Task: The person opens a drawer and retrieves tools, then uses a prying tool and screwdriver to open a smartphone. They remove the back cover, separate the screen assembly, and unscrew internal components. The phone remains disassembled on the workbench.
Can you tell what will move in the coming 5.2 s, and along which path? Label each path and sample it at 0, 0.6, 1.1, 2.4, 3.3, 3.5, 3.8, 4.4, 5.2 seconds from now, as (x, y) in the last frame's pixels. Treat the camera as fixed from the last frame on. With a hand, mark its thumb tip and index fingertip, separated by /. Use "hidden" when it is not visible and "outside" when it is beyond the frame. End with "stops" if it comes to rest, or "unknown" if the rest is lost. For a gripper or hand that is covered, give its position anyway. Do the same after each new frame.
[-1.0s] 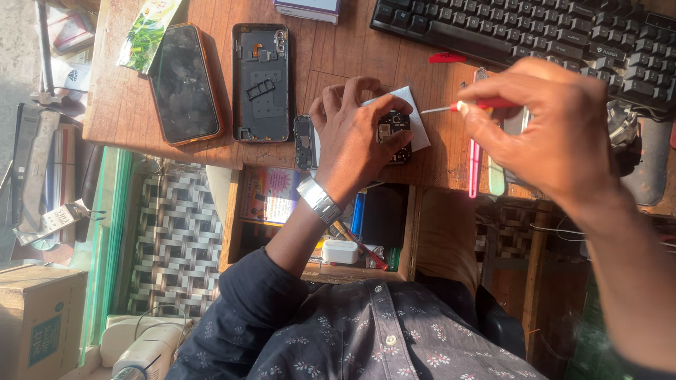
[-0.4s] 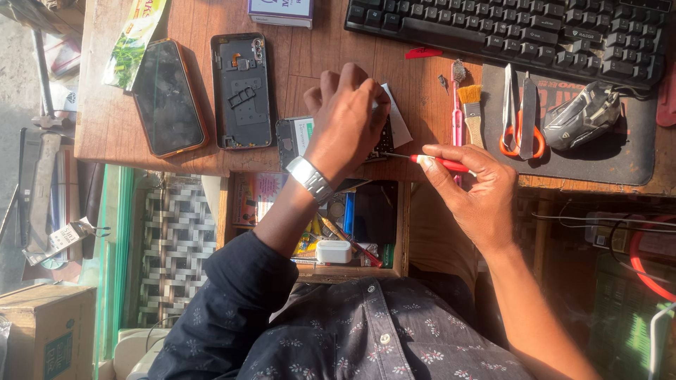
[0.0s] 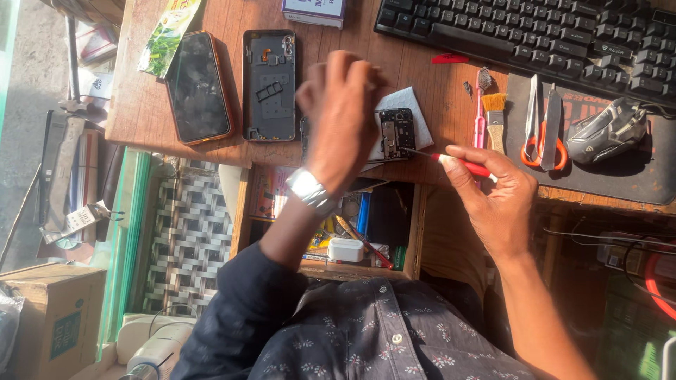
red and white precision screwdriver: (449, 160) (459, 132) (445, 106) (399, 102) (394, 102) (393, 102) (393, 104) (394, 109) (446, 153)
left hand: (363, 105)/(377, 84) (277, 110)/(283, 106) (396, 171)/(378, 119) (397, 173)/(392, 134) (397, 171)/(391, 134) (398, 171)/(391, 134) (398, 172)/(390, 135) (397, 172)/(389, 134) (375, 118)/(375, 106)
right hand: (449, 163)/(452, 149) (458, 134)/(471, 127) (441, 107)/(451, 100) (389, 100)/(405, 90) (388, 109)/(397, 94) (390, 105)/(403, 88) (390, 109)/(395, 94) (388, 117)/(386, 93) (446, 133)/(437, 119)

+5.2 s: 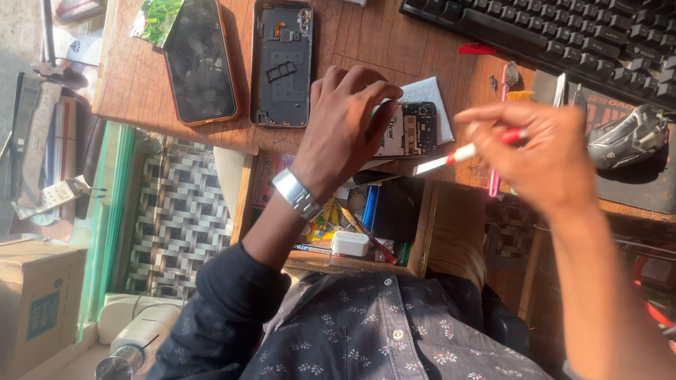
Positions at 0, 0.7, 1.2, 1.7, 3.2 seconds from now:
red and white precision screwdriver: (467, 151) (435, 193) (428, 201) (431, 196) (448, 176)
left hand: (394, 108)/(394, 95) (398, 95)/(389, 100) (399, 122)/(393, 104) (387, 85)/(378, 80) (287, 96)/(289, 93)
right hand: (469, 130)/(461, 114) (437, 184)/(446, 179) (429, 186)/(443, 181) (435, 187)/(430, 155) (442, 158)/(435, 122)

